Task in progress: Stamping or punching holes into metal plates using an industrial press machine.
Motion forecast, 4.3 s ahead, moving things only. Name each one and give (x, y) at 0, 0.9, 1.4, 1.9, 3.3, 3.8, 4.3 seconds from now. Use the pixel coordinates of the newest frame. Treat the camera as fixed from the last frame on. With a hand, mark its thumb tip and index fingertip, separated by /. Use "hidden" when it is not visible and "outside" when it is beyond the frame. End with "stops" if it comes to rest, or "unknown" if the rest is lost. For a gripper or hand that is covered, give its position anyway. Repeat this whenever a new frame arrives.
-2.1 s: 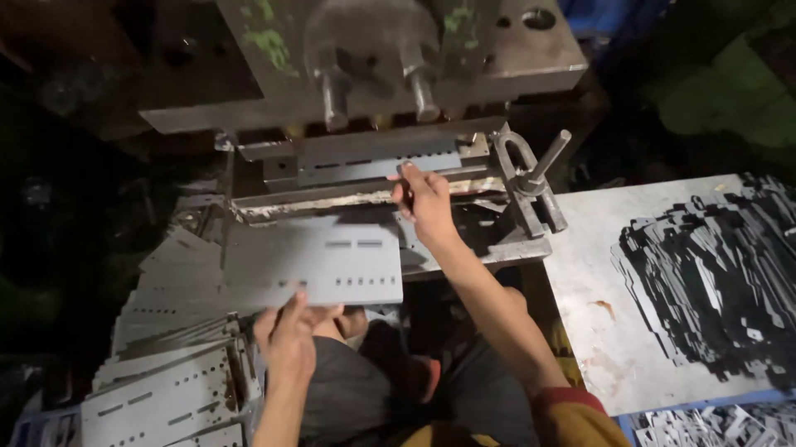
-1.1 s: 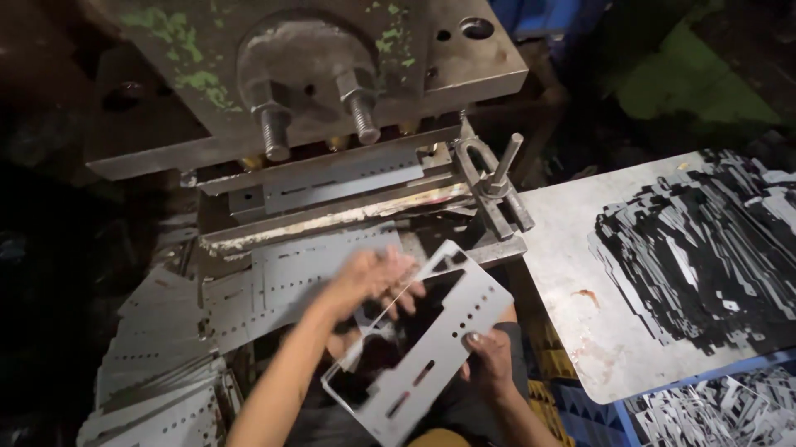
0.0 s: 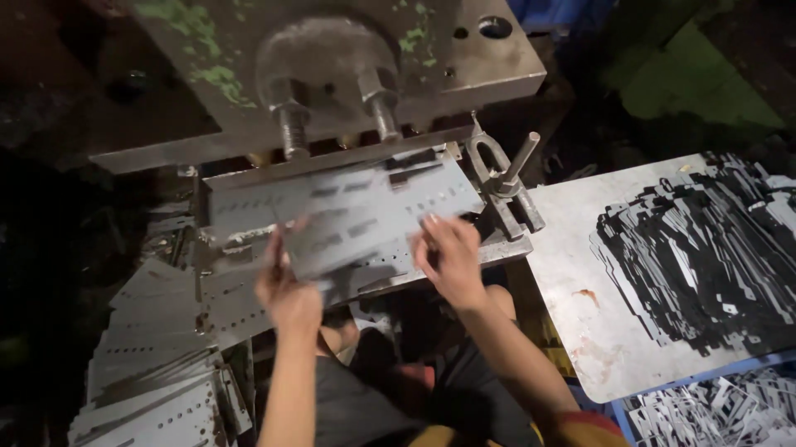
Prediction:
gray perforated metal plate: (296, 221) (349, 184) (454, 299) (612, 347) (612, 347) hidden hidden
gray perforated metal plate: (392, 211) (365, 324) (352, 182) (353, 178) (349, 183) (553, 316) (614, 332)
gray perforated metal plate: (342, 271) (342, 271) (342, 271) (342, 265) (275, 302) (351, 180) (352, 178)
left hand: (276, 257)/(275, 234) (334, 331)/(346, 301) (339, 193)/(347, 190) (353, 317)/(354, 280) (271, 340)/(268, 335) (351, 194)/(364, 207) (326, 323)/(343, 249)
right hand: (431, 218)/(423, 246) (404, 225)/(389, 224) (524, 313)/(510, 323) (559, 362)/(543, 360) (403, 191)/(384, 201) (628, 366)/(601, 365) (524, 344)/(511, 342)

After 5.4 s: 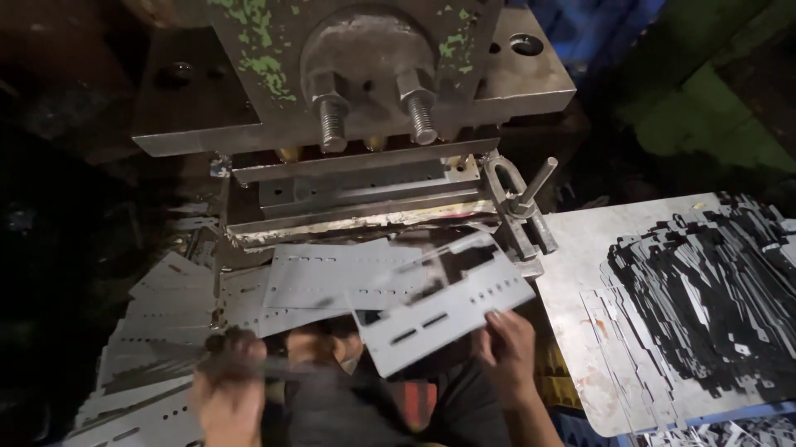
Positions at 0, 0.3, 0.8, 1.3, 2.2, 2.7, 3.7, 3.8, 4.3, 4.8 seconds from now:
gray perforated metal plate: (442, 302) (510, 324) (505, 321) (471, 347) (288, 276) (375, 185) (476, 314) (581, 326) (615, 347) hidden
gray perforated metal plate: (255, 366) (322, 229) (364, 195) (376, 189) (374, 196) (462, 336) (378, 192) (380, 186) (382, 194) (392, 215)
left hand: (197, 359)/(211, 352) (306, 267)/(299, 265) (348, 210)/(339, 221) (431, 249)/(442, 264) (288, 309)/(267, 277) (387, 199)/(401, 219) (362, 208)/(369, 202) (369, 195)/(384, 206) (332, 308)/(349, 289) (308, 299)/(315, 298)
right hand: (495, 312)/(488, 343) (559, 363)/(539, 363) (556, 354)/(535, 357) (536, 359)/(516, 366) (409, 190)/(392, 202) (522, 348)/(507, 369) (552, 329)/(559, 351) (646, 387)/(619, 400) (504, 333)/(503, 321) (452, 214)/(436, 224)

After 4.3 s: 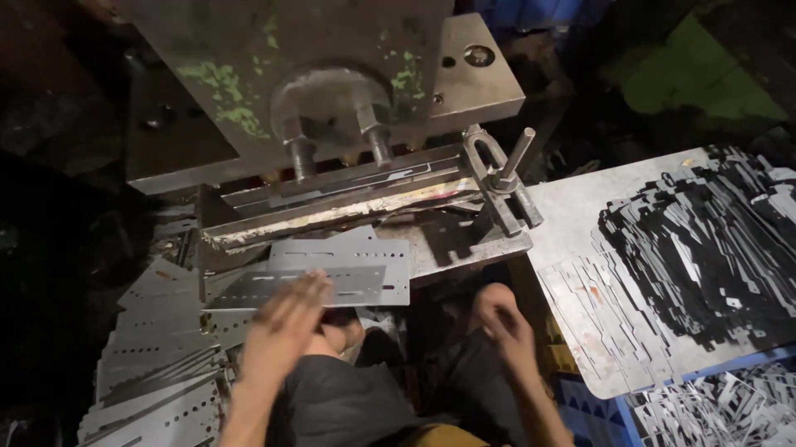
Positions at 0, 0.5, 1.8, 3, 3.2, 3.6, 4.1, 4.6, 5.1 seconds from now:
gray perforated metal plate: (351, 183) (360, 204) (582, 324) hidden hidden hidden hidden hidden hidden
gray perforated metal plate: (296, 288) (289, 267) (353, 182) (409, 339) (427, 351) (404, 353) (330, 330) (296, 270) (359, 185)
gray perforated metal plate: (354, 258) (354, 258) (305, 268) (343, 180) (331, 172) (331, 172) (331, 172) (379, 207) (448, 332)
left hand: (308, 303)/(323, 283) (282, 296)/(289, 294) (357, 308)/(329, 243) (340, 188)/(355, 198) (360, 199)/(382, 214) (363, 333)/(389, 298) (318, 335)/(340, 297) (292, 303)/(287, 267) (355, 195)/(372, 200)
right hand: (488, 314)/(486, 302) (422, 198)/(407, 210) (435, 249)/(425, 244) (472, 324)/(461, 345) (495, 348)/(480, 361) (447, 298)/(435, 306) (468, 277)/(448, 279) (416, 213)/(412, 228) (512, 330)/(500, 345)

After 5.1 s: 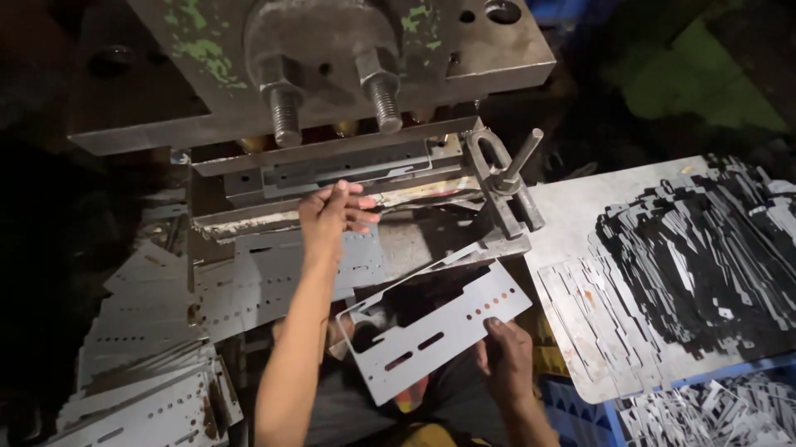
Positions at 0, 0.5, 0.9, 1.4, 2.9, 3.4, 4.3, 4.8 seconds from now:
gray perforated metal plate: (346, 170) (330, 173) (330, 173) (334, 175) hidden hidden hidden hidden
gray perforated metal plate: (433, 323) (418, 337) (416, 345) (273, 275) (331, 170) (466, 299) hidden hidden
gray perforated metal plate: (305, 263) (305, 263) (305, 263) hidden (269, 280) (339, 166) (335, 170) (417, 309)
gray perforated metal plate: hidden hidden hidden hidden hidden (282, 279) (249, 265) (332, 166)
left hand: (340, 182)/(358, 187) (386, 265)/(417, 275) (367, 335)/(404, 307) (256, 315)/(241, 282) (248, 315)/(255, 316) (332, 186)/(347, 192) (201, 309)/(206, 283) (324, 180)/(341, 188)
right hand: (496, 322)/(484, 337) (485, 320)/(465, 323) (448, 289)/(433, 302) (400, 172)/(383, 184) (373, 191)/(364, 182) (559, 326)/(540, 347) (378, 184)/(361, 179) (472, 311)/(463, 334)

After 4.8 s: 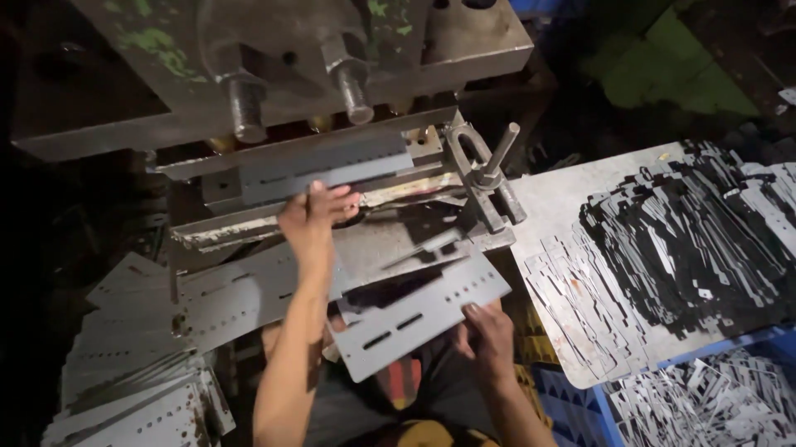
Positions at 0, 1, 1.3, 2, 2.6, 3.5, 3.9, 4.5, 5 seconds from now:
gray perforated metal plate: (417, 307) (331, 306) (268, 268) (333, 172) (333, 172) hidden hidden hidden hidden
gray perforated metal plate: (326, 166) (331, 166) (336, 172) (417, 343) (366, 316) (339, 170) (339, 170) (396, 214) hidden
gray perforated metal plate: (255, 293) (255, 293) (255, 293) (255, 293) (255, 293) (255, 293) (251, 299) (276, 243) (333, 187)
left hand: (318, 182)/(336, 189) (273, 338)/(286, 303) (228, 309)/(231, 281) (355, 220)/(373, 226) (329, 321)/(331, 283) (329, 197)/(339, 206) (272, 333)/(281, 304) (271, 280)/(275, 308) (326, 200)/(334, 197)
right hand: (472, 306)/(464, 329) (415, 239)/(407, 237) (376, 165)/(359, 178) (482, 330)/(472, 344) (439, 246)/(430, 250) (656, 358)/(628, 355) (466, 296)/(460, 289) (448, 235)/(439, 241) (658, 364)/(638, 360)

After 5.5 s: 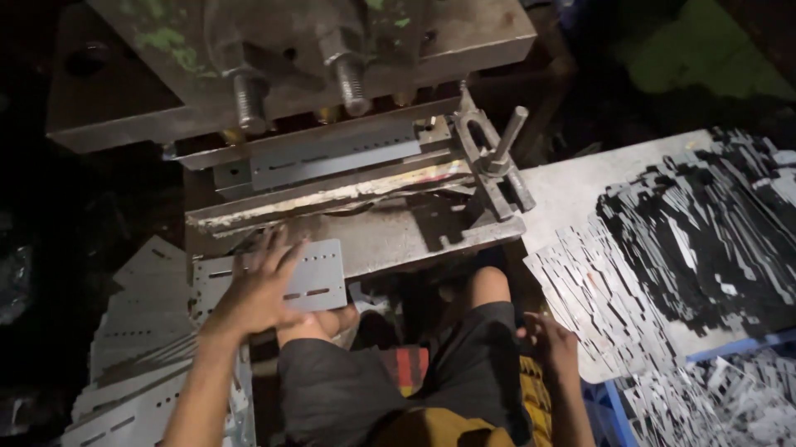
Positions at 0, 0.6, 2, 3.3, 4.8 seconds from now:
gray perforated metal plate: (336, 155) (336, 155) (433, 327) (337, 170) hidden
gray perforated metal plate: (271, 283) (266, 256) (337, 165) (439, 331) (346, 170)
left hand: (305, 323)/(304, 236) (285, 278)/(287, 233) (403, 300)/(424, 279) (349, 205)/(370, 222) (290, 315)/(285, 236)
right hand: (546, 317)/(528, 316) (448, 298)/(438, 298) (484, 289)/(465, 289) (501, 324)/(488, 336) (522, 325)/(514, 317)

